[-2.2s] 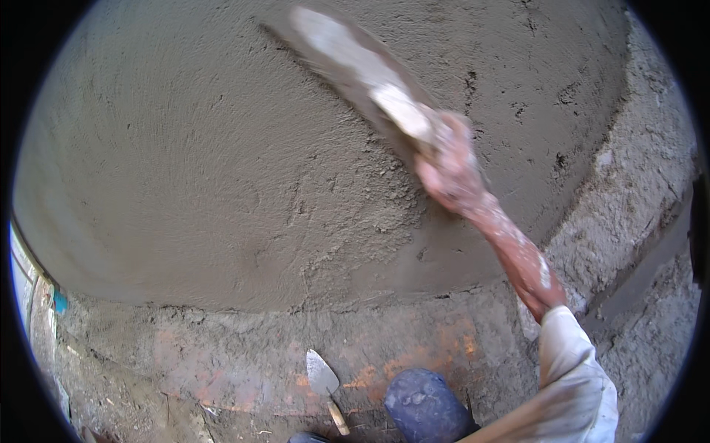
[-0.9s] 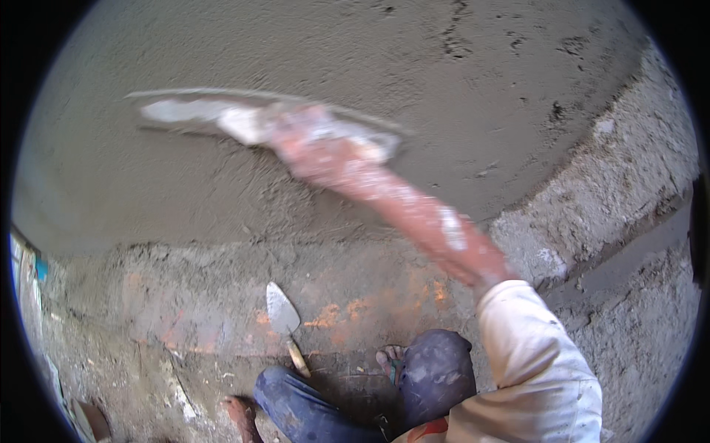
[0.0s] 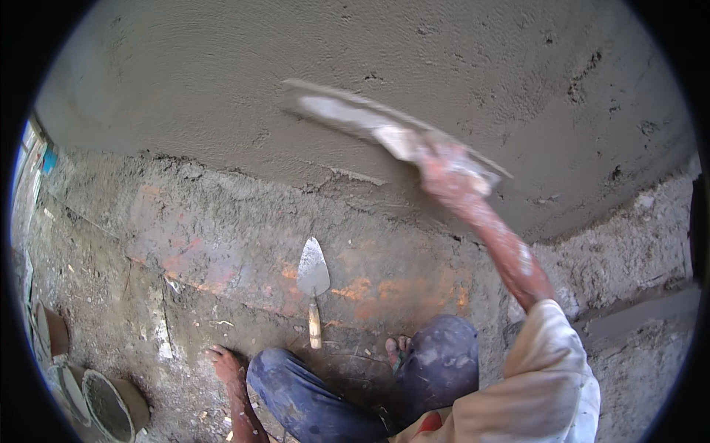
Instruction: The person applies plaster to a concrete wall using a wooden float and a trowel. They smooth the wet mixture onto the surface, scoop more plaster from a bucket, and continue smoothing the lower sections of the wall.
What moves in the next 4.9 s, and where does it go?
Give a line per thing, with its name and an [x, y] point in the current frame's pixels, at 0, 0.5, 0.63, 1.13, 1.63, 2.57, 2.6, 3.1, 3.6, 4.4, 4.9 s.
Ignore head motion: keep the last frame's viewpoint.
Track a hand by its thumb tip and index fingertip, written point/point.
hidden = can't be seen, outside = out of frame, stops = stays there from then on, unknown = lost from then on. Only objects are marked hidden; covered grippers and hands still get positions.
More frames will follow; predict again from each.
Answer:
long wooden float: [397, 135] [345, 97] [350, 145] [312, 101] [328, 99] [358, 175] [359, 186] [433, 138] [375, 209] [441, 277] [450, 287]
left hand: [226, 358]/[211, 346] [231, 360]/[217, 346] [224, 358]/[209, 345] [230, 362]/[216, 350] [235, 361]/[216, 350] [224, 362]/[211, 349] [227, 362]/[213, 349] [224, 362]/[208, 348] [223, 361]/[208, 347] [230, 389]/[214, 378] [293, 433]/[290, 423]
right hand: [433, 160]/[417, 133] [347, 102]/[332, 81] [366, 158]/[351, 137] [321, 117]/[313, 99] [347, 125]/[334, 95] [359, 184]/[342, 168] [361, 195]/[343, 180] [452, 166]/[439, 143] [380, 218]/[365, 201] [463, 296]/[459, 276] [330, 308]/[337, 305]

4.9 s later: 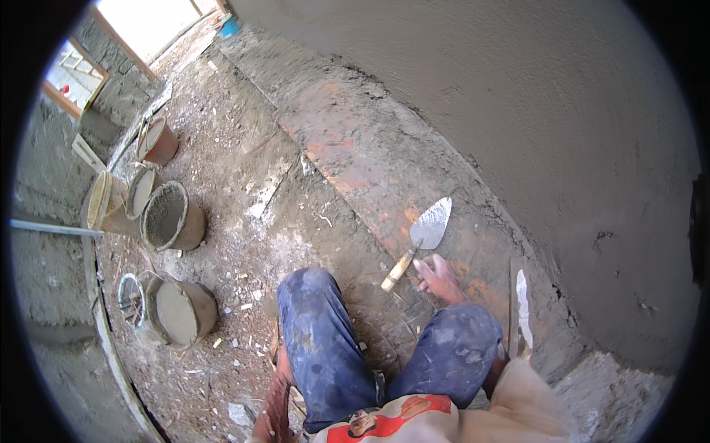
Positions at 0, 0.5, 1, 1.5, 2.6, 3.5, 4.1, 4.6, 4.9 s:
pointed steel trowel with wooden handle: [424, 235] [421, 237] [441, 255] [401, 304] [435, 134] [385, 92] [393, 108] [367, 78] [367, 73]
mortar-coated grey bucket: [172, 217] [172, 217] [172, 217] [172, 217] [186, 224] stops
left hand: [296, 342]/[301, 334] [226, 306]/[238, 295] [308, 263]/[301, 246] [164, 252]/[179, 259] [177, 262]/[184, 258] [174, 267]/[178, 266] [173, 271]/[177, 269] [176, 272]/[176, 270] [173, 277]/[175, 275]
right hand: [418, 263]/[424, 268] [389, 258]/[398, 266] [447, 285]/[451, 277] [461, 298]/[467, 295] [438, 157]/[450, 161] [389, 104]/[401, 107] [395, 125]/[406, 124] [369, 93]/[378, 93] [370, 82]/[377, 87]

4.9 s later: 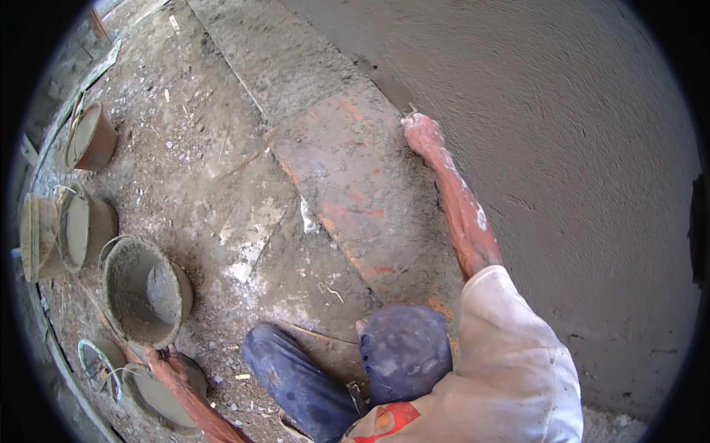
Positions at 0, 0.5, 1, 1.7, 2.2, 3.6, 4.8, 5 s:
pointed steel trowel with wooden handle: [402, 100] [456, 200] [461, 196] [370, 79] [381, 73] [516, 288] [453, 275] [337, 278]
mortar-coated grey bucket: [146, 291] [150, 289] [147, 292] [151, 289] [144, 294] [239, 283] [306, 283] [305, 282]
left hand: [148, 348]/[147, 341] [149, 343]/[150, 336] [149, 346]/[149, 338] [152, 348]/[149, 341] [149, 353]/[148, 346] [172, 315]/[179, 300] [212, 280]/[220, 278] [215, 271]/[222, 269]
right hand: [407, 119]/[411, 123] [458, 235]/[466, 235] [459, 229]/[466, 228] [377, 112]/[384, 108] [384, 95]/[392, 96] [517, 306]/[517, 310] [457, 304]/[461, 303] [382, 308]/[382, 292]

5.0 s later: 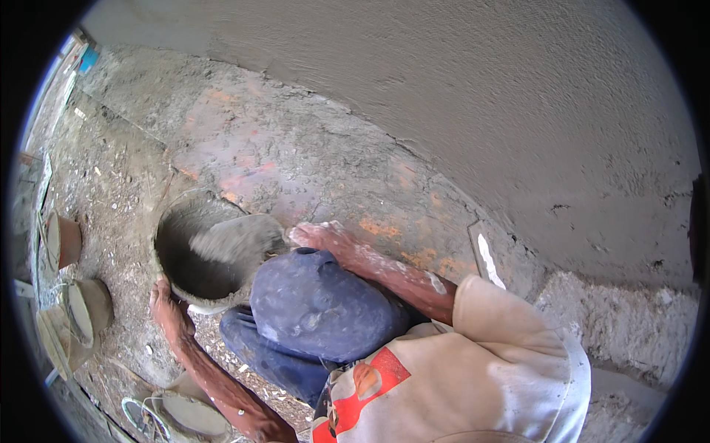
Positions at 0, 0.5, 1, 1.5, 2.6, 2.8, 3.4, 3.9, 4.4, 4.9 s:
pointed steel trowel with wooden handle: [250, 238] [426, 188] [368, 153] [251, 225] [263, 181] [254, 194] [337, 155] [317, 128] [261, 147] [338, 143]
mortar-coated grey bucket: [207, 250] [196, 266] [202, 251] [203, 251] [204, 250] [209, 244] [205, 250] [202, 254] [205, 248] [201, 254]
left hand: [160, 275]/[167, 271] [155, 303]/[161, 294] [156, 281]/[164, 278] [156, 281]/[163, 275] [158, 268]/[168, 266] [160, 265]/[171, 265] [156, 276]/[166, 271] [157, 283]/[164, 277] [158, 272]/[167, 267] [155, 287]/[161, 280]
right hand: [303, 250]/[302, 235] [437, 209]/[443, 219] [385, 162]/[395, 157] [314, 233]/[320, 225] [278, 204]/[285, 187] [287, 213]/[295, 200] [361, 174]/[372, 185] [331, 129]/[343, 127] [292, 176]/[299, 158] [345, 152]/[341, 162]

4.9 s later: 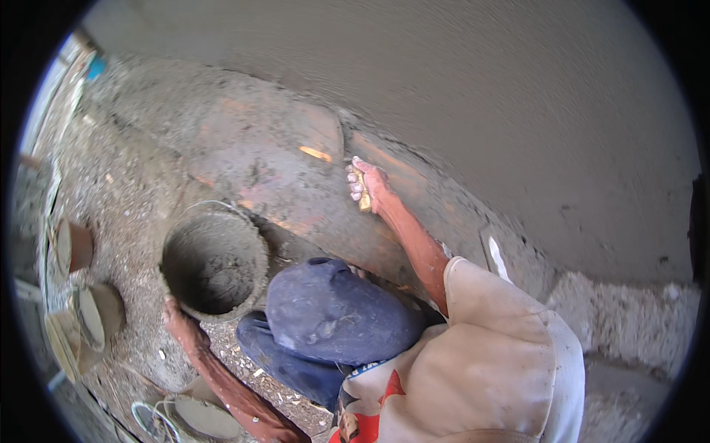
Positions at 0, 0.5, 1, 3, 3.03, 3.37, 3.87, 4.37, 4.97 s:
long wooden float: [496, 260] [496, 260] [496, 260] [496, 260] [496, 260] [496, 260] [496, 260] [496, 260] [514, 295]
pointed steel trowel with wooden handle: [347, 153] [433, 222] [482, 313] [350, 249] [320, 283] [461, 225] [472, 217] [429, 224] [334, 291]
mortar-coated grey bucket: [214, 264] [210, 258] [224, 269] [286, 308] [285, 306] [256, 323] [264, 317] [276, 314] [231, 352]
left hand: [168, 296]/[174, 289] [164, 288]/[173, 281] [196, 295]/[196, 298] [229, 332]/[236, 322] [226, 333]/[234, 322] [208, 362]/[216, 349] [213, 353]/[222, 343] [223, 341]/[224, 331] [213, 389]/[222, 376]
right hand: [354, 161]/[351, 171] [445, 241]/[438, 249] [480, 345]/[480, 341] [410, 275]/[407, 266] [406, 278]/[403, 268] [484, 244]/[485, 237] [495, 227]/[499, 226] [460, 257]/[466, 250] [490, 273]/[500, 261]

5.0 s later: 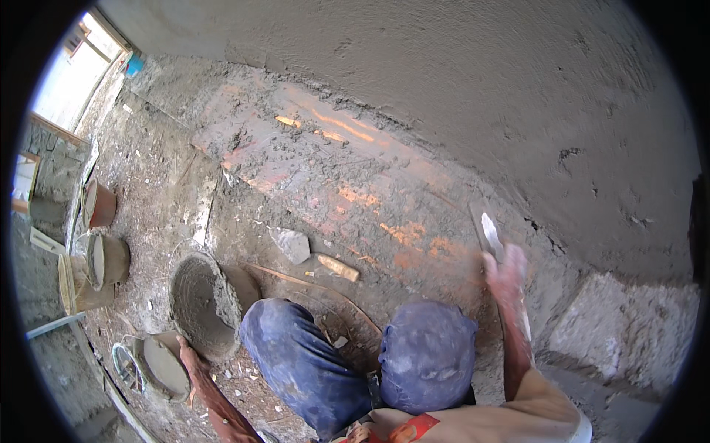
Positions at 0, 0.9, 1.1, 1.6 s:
long wooden float: [504, 275] [469, 255] [457, 240] [387, 103]
left hand: [182, 330]/[196, 324] [305, 295]/[299, 276] [307, 287]/[311, 260] [367, 228]/[366, 201]
right hand: [488, 258]/[504, 246] [454, 237]/[456, 232] [445, 221]/[446, 209] [408, 181]/[378, 156]

